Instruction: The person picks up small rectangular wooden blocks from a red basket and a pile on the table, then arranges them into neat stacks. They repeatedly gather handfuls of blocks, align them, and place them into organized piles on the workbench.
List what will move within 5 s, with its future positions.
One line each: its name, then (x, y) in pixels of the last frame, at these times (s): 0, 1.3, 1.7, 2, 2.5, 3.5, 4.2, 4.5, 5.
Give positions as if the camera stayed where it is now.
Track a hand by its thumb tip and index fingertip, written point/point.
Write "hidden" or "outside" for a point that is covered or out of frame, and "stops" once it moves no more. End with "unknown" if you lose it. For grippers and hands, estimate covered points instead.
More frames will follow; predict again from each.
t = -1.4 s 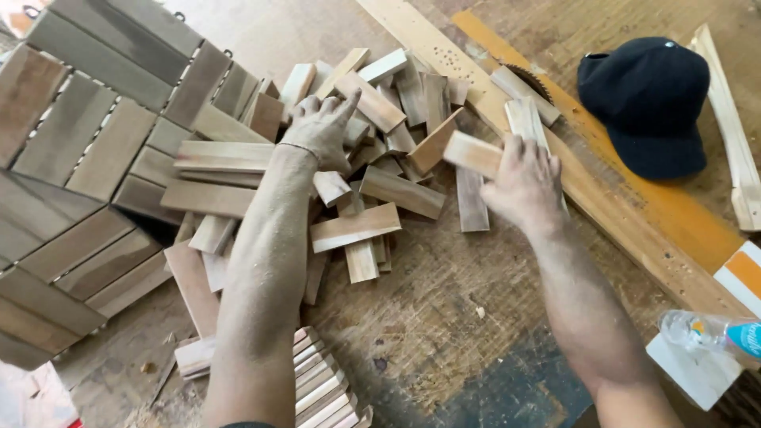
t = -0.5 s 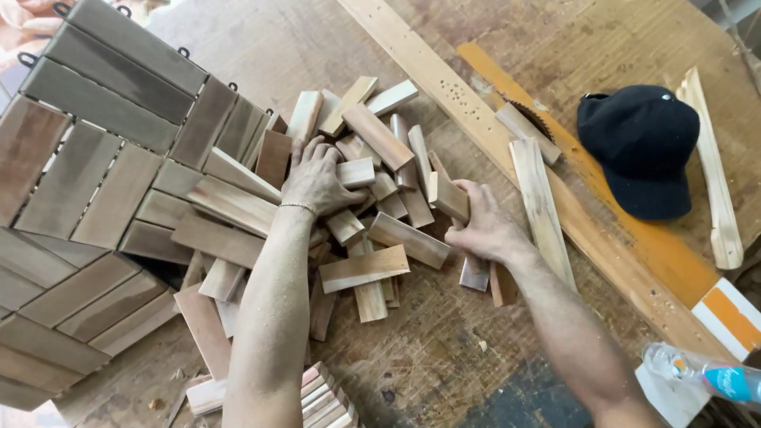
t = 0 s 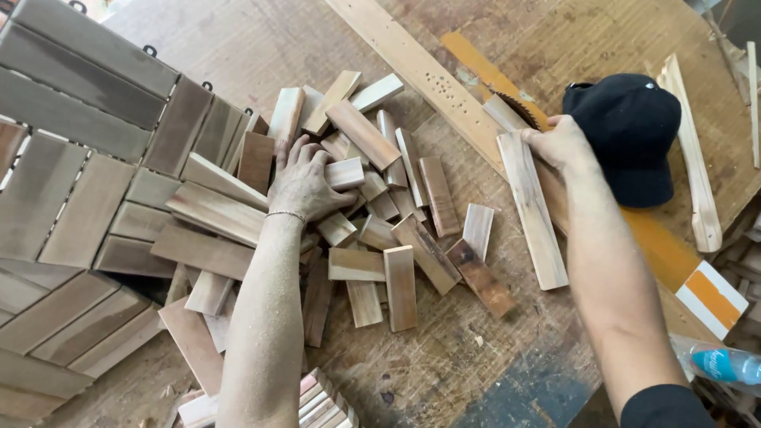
whitish wooden block: (344, 174) (343, 171) (346, 171) (390, 255) (373, 279) hidden hidden hidden hidden
yellowish wooden block: (332, 102) (330, 109) (370, 151) (402, 229) (414, 240) (419, 300) hidden hidden hidden
left hand: (359, 199)/(331, 164) (353, 200)/(327, 156) (367, 206)/(334, 167) (399, 287)/(374, 233) (357, 147)/(291, 113) (347, 271)/(330, 257) (306, 246)/(248, 231) (292, 235)/(256, 227) (331, 321)/(326, 310)
right hand: (524, 134)/(548, 122) (345, 137)/(332, 97) (372, 180)/(381, 145) (414, 265)/(415, 218) (415, 284)/(420, 232) (290, 240)/(297, 191) (367, 293)/(362, 247) (410, 294)/(429, 256) outside/(375, 376)

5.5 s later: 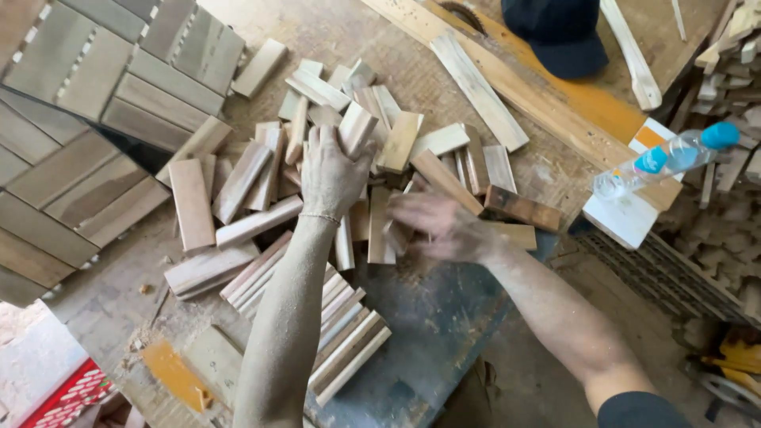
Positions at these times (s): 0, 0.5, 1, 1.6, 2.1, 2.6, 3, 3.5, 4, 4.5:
bundle of wooden blocks: (357, 127) (470, 175) (498, 201) (485, 177) (503, 205) (466, 297) (464, 308) (451, 374) (451, 372) (386, 426)
left hand: (373, 146)/(338, 137) (456, 197)/(427, 191) (477, 248)/(475, 240) (481, 183)/(454, 179) (505, 208)/(466, 180) (480, 315)/(445, 265) (494, 323)/(405, 279) (478, 393)/(403, 330) (456, 405)/(403, 371) outside
right hand: (402, 251)/(385, 216) (476, 207)/(493, 145) (503, 169)/(534, 142) (494, 206)/(529, 149) (469, 227)/(478, 210) (447, 312)/(460, 268) (439, 315)/(451, 277) (476, 375)/(441, 295) (488, 375)/(432, 328) (431, 415)/(389, 361)

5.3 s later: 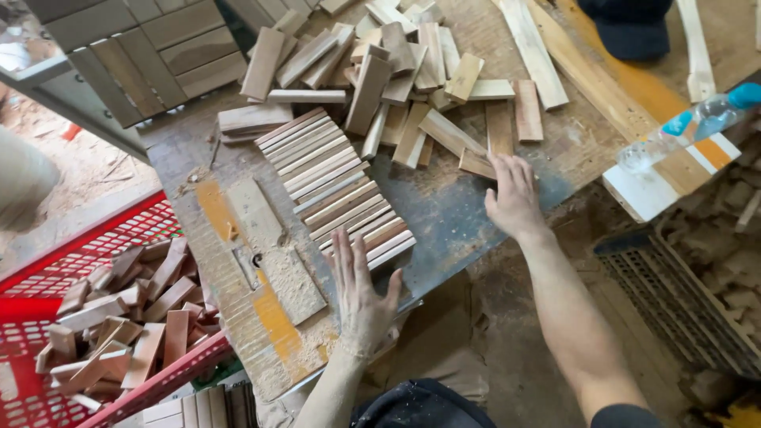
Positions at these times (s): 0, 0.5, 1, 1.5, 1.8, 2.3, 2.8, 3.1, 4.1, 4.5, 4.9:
bundle of wooden blocks: (487, 169) (446, 141) (530, 101) (485, 40) (519, 41) (506, 92) (493, 41) (495, 56) (501, 110) (510, 113) (496, 130)
left hand: (402, 269)/(358, 232) (426, 152)/(399, 112) (415, 138)/(407, 132) (436, 158)/(423, 139) (473, 112)/(449, 89) (464, 111)/(458, 90) (452, 128)/(439, 115) (462, 113)/(442, 103) (504, 125)/(487, 72) (545, 136)/(477, 69) (529, 167)/(484, 108)
right hand: (487, 193)/(484, 156) (445, 169)/(461, 140) (515, 136)/(552, 112) (479, 64)/(505, 51) (522, 71)/(550, 38) (487, 128)/(528, 88) (503, 65)/(512, 48) (500, 88)/(513, 64) (499, 151)/(511, 117) (513, 155)/(503, 132) (504, 176)/(483, 106)

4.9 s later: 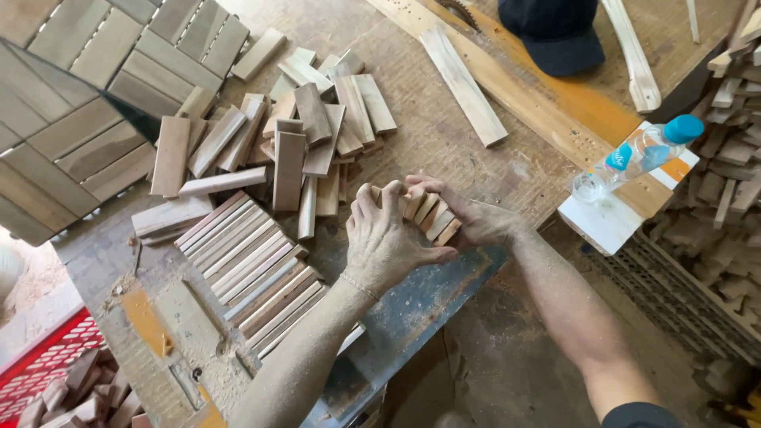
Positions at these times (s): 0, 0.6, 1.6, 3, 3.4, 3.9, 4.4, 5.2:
bundle of wooden blocks: (422, 212) (377, 250) (402, 227) (428, 223) (428, 225) (403, 218) (230, 239) (215, 241)
left hand: (460, 257)/(403, 192) (377, 307)/(369, 231) (391, 227)/(347, 201) (378, 212)/(373, 197) (383, 215)/(372, 198) (348, 216)/(338, 190) (126, 277)/(142, 244) (125, 344)/(110, 328)
right hand: (443, 257)/(408, 182) (403, 292)/(362, 216) (410, 281)/(393, 194) (462, 197)/(456, 175) (462, 209)/(454, 185) (437, 210)/(426, 176) (236, 210)/(226, 190) (269, 253)/(264, 219)

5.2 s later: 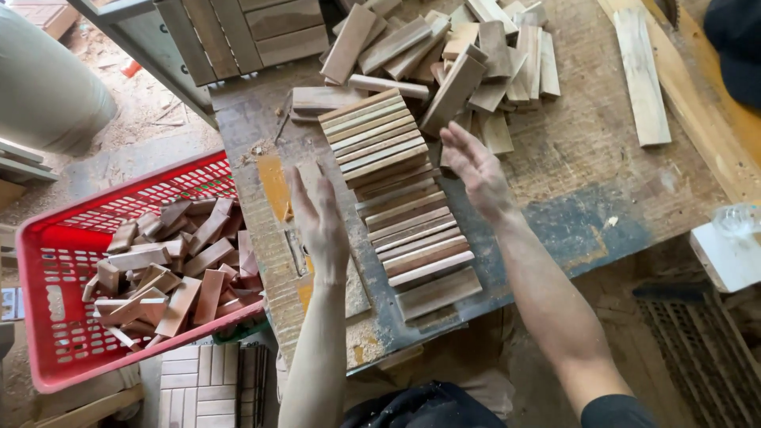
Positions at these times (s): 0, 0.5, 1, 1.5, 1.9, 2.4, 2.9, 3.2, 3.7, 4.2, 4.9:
bundle of wooden blocks: hidden hidden hidden hidden (542, 59) (536, 55) (537, 75) (561, 88) (612, 125) (606, 132) (602, 141)
pale-edged wooden block: (439, 294) (438, 289) (414, 206) (391, 169) (384, 172) stops
left hand: (324, 179)/(291, 167) (420, 309)/(398, 293) (387, 223)/(372, 209) (368, 190)/(338, 161) (477, 113)/(460, 70) (520, 53)/(484, 8) (552, 72)/(502, 58) (571, 82)/(524, 79) (631, 114)/(585, 107) (629, 166)/(627, 105) (615, 163)/(600, 113)
right hand: (446, 154)/(449, 123) (468, 300)/(471, 275) (446, 199)/(447, 184) (418, 171)/(421, 143) (534, 77)/(552, 70) (523, 86)/(552, 72) (554, 99)/(554, 85) (575, 88)/(577, 76) (610, 126)/(637, 111) (569, 164)/(618, 120) (557, 183)/(601, 131)

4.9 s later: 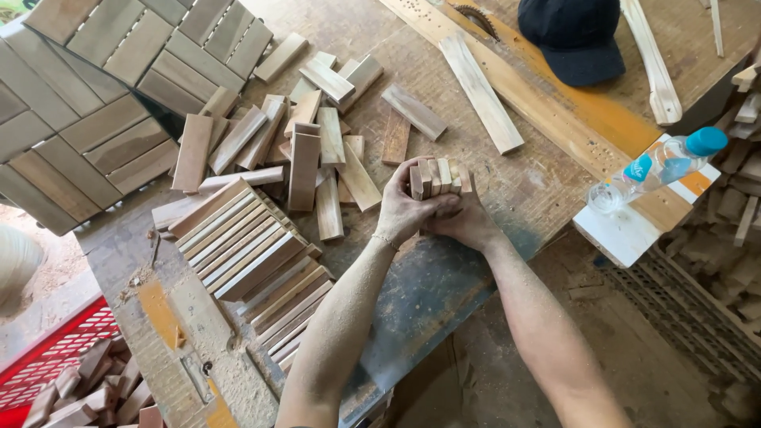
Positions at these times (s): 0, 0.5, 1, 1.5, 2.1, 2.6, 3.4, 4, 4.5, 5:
bundle of wooden blocks: (440, 180) (418, 170) (420, 181) (452, 184) (432, 185) (429, 178) (419, 184) (417, 180) (423, 180) (424, 177)
reddish-brown wooden block: (396, 138) (396, 138) (396, 138) (396, 138) (410, 122) hidden hidden hidden hidden hidden
pale wooden block: (331, 136) (331, 136) (331, 136) (331, 136) (331, 136) (331, 136) (328, 127) (334, 124) (437, 91) (441, 146)
left hand: (457, 198)/(430, 155) (442, 173)/(409, 153) (404, 167)/(345, 150) (463, 220)/(427, 167) (440, 217)/(411, 153) (435, 219)/(398, 142) (360, 159)/(334, 133) (338, 147)/(322, 141) (419, 113)/(412, 107) (435, 143)/(427, 129)
right hand: (417, 231)/(439, 169) (413, 223)/(449, 150) (438, 220)/(431, 153) (432, 120)/(437, 104) (436, 139)/(421, 116) (425, 147)/(425, 130) (448, 153)/(449, 137) (425, 219)/(443, 152) (430, 210)/(450, 147) (437, 181)/(475, 133)

